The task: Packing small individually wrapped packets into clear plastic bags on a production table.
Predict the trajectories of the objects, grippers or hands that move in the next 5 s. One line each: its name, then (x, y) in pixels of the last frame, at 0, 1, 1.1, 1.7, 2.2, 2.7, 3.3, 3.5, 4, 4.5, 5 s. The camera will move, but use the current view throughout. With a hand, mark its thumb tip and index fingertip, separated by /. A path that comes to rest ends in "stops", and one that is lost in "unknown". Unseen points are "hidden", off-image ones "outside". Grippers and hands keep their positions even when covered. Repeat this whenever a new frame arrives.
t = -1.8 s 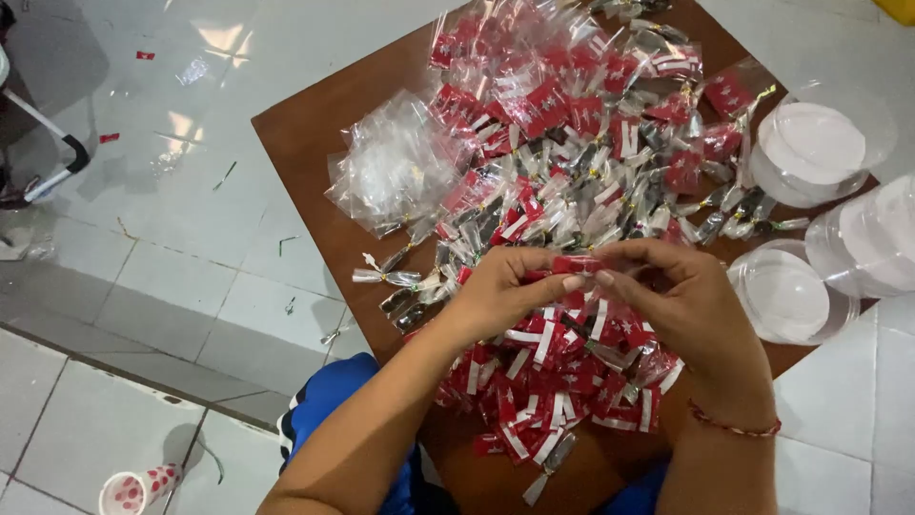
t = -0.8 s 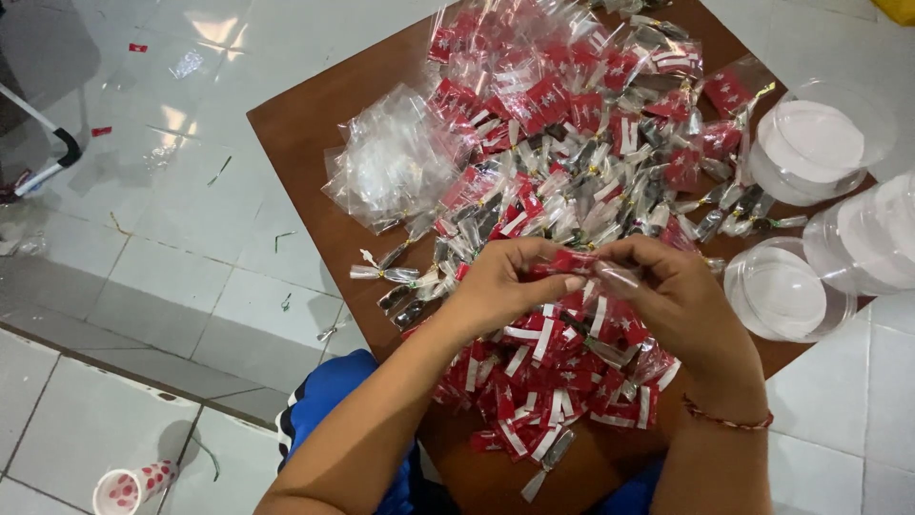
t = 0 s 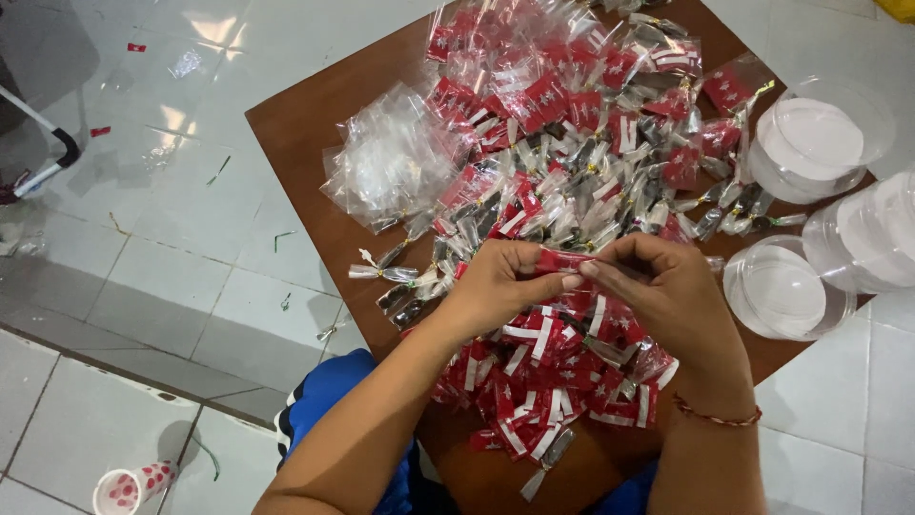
clear plastic bag with red packets: (569, 263) (559, 238) (555, 219) (568, 246) (566, 243) (663, 194) (633, 131) (616, 99) (642, 45) (631, 65) hidden
left hand: (580, 283)/(576, 283) (553, 251)/(553, 238) (538, 234)/(537, 221) (558, 254)/(555, 218) (545, 227)/(552, 218) (566, 255)/(562, 220) (569, 279)/(572, 251) (573, 283)/(578, 253) (576, 291)/(583, 254) (581, 292)/(590, 258) (557, 268)/(559, 290)
right hand: (586, 270)/(591, 272) (654, 227)/(645, 202) (680, 208)/(654, 193) (607, 239)/(590, 228) (605, 240)/(597, 234) (703, 209)/(699, 207) (676, 135)/(673, 133) (653, 95)/(647, 81) (685, 42)/(681, 33) (666, 74)/(659, 58) (475, 136)/(476, 136)

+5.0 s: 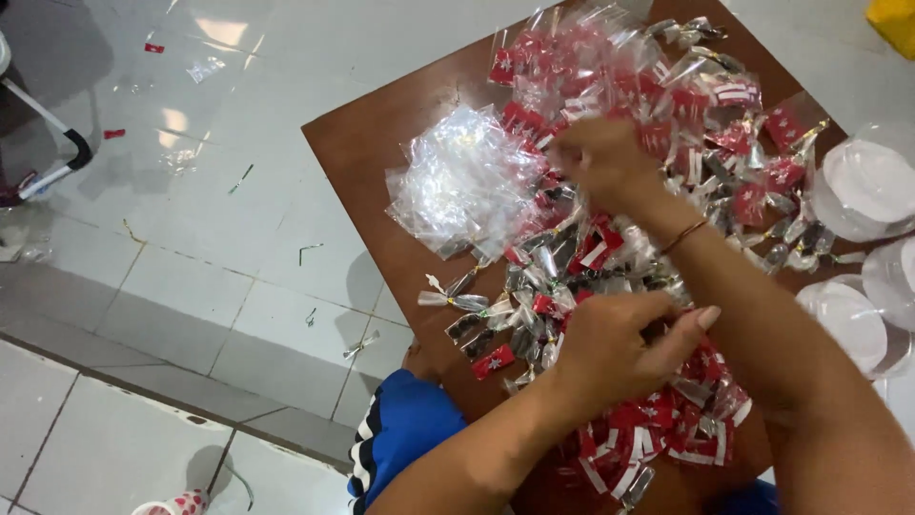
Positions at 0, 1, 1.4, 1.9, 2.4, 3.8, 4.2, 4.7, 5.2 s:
empty clear plastic bag: hidden (621, 192) (663, 252) (685, 284) (657, 291) (669, 298) (676, 301) (654, 307) (661, 313)
left hand: (704, 316)/(683, 333) (669, 280)/(660, 291) (638, 264)/(642, 258) (670, 295)/(677, 275) (643, 270)/(641, 301) (650, 271)/(658, 318) (682, 287)/(678, 328) (655, 289)/(657, 327) (654, 289)/(664, 335)
right hand: (556, 164)/(556, 163) (653, 182)/(659, 171) (657, 289)/(683, 269) (731, 268)/(705, 255) (689, 284)/(667, 295) (702, 289)/(680, 294) (694, 284)/(668, 305) (663, 305)/(656, 315) (687, 306)/(671, 321)

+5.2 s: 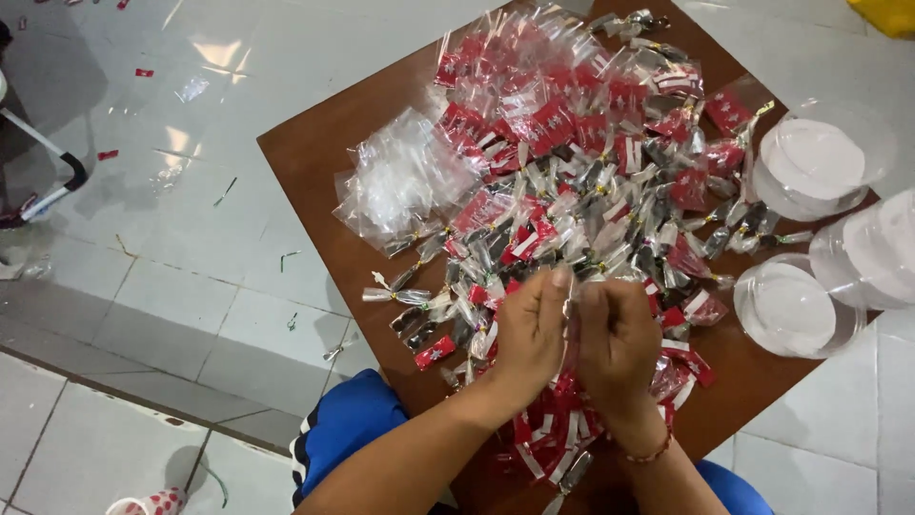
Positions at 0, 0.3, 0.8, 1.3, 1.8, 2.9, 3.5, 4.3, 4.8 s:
empty clear plastic bag: (572, 295) (574, 291) (581, 294) (587, 291) (573, 294) (581, 285) (606, 296) stops
left hand: (561, 271)/(576, 316) (567, 277)/(581, 319) (562, 264)/(577, 316) (581, 274)/(588, 311) (565, 271)/(573, 304) (556, 260)/(566, 311) (601, 288)/(612, 293) (594, 272)/(596, 271) (603, 288)/(594, 267)
right hand: (595, 288)/(585, 303) (589, 284)/(587, 294) (613, 284)/(602, 297) (610, 277)/(601, 290) (577, 297)/(575, 307) (613, 279)/(604, 294) (641, 270)/(626, 282) stops

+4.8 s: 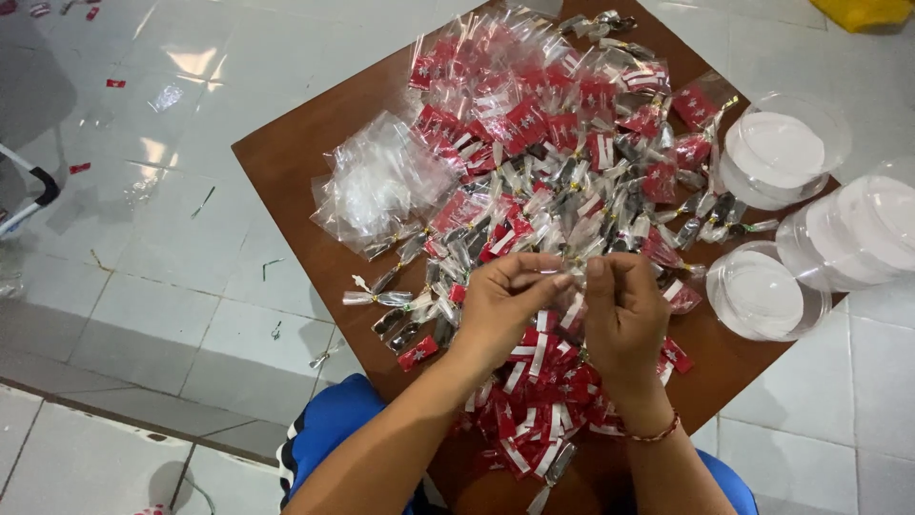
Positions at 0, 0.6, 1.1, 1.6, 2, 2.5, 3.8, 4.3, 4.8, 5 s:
empty clear plastic bag: (572, 286) (530, 271) (544, 256) (563, 258) (558, 278) (554, 298) stops
left hand: (571, 280)/(562, 261) (522, 241)/(508, 224) (526, 241)/(515, 222) (561, 276)/(477, 196) (541, 274)/(548, 266) (541, 283)/(546, 273) (557, 281)/(552, 274) (546, 273)/(555, 262) (545, 273)/(548, 268) (554, 278)/(552, 273)
right hand: (602, 259)/(591, 271) (547, 280)/(543, 279) (541, 285)/(553, 299) (599, 265)/(580, 253) (568, 279)/(568, 245) (556, 283)/(554, 270) (563, 270)/(571, 277) (569, 267)/(559, 269) (556, 277)/(550, 272) (554, 281)/(557, 274)

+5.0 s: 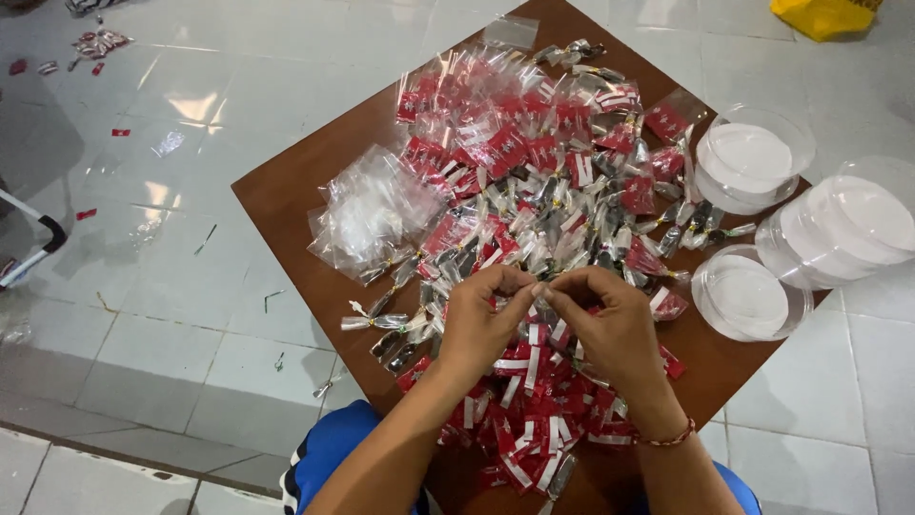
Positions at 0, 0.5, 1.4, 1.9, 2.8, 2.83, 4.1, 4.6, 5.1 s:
empty clear plastic bag: (540, 306) (547, 290) (542, 280) (552, 275) (536, 293) stops
right hand: (541, 295)/(544, 288) (554, 293)/(567, 245) (543, 288)/(544, 275) (574, 270)/(570, 259) (545, 286)/(536, 280) (543, 287)/(537, 280) (539, 289)/(551, 290) (541, 290)/(554, 293) (539, 287)/(546, 283)

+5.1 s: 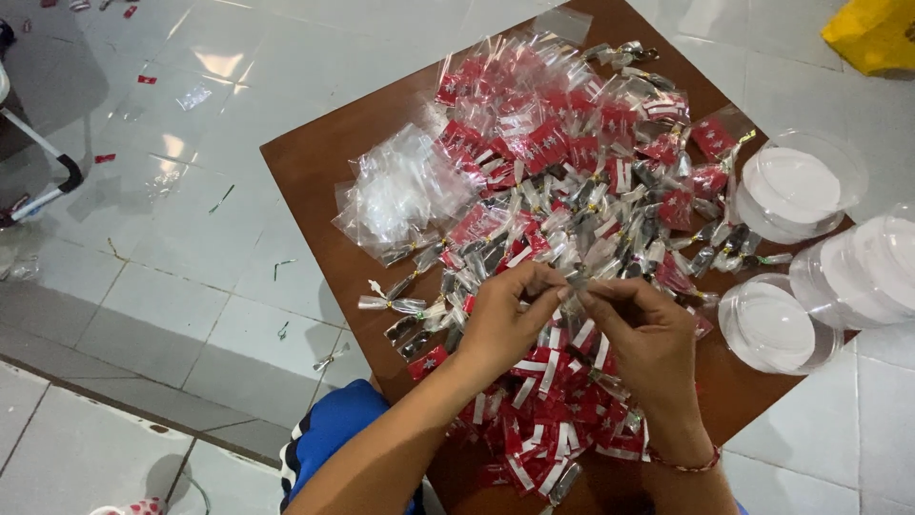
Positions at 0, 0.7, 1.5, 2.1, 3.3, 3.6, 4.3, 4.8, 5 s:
left hand: (563, 293)/(563, 285) (575, 300)/(579, 300) (572, 307)/(572, 305) (577, 309)/(563, 319) (577, 306)/(583, 301) (574, 307)/(578, 307) (568, 302)/(581, 297) (564, 308)/(576, 298) (566, 298)/(576, 287)
right hand: (576, 293)/(583, 289) (599, 288)/(599, 287) (583, 285)/(592, 293) (549, 362)/(637, 276) (511, 450)/(556, 343) (565, 396)/(693, 323) (600, 302)/(597, 285) (598, 295)/(596, 285) (591, 301)/(590, 286)

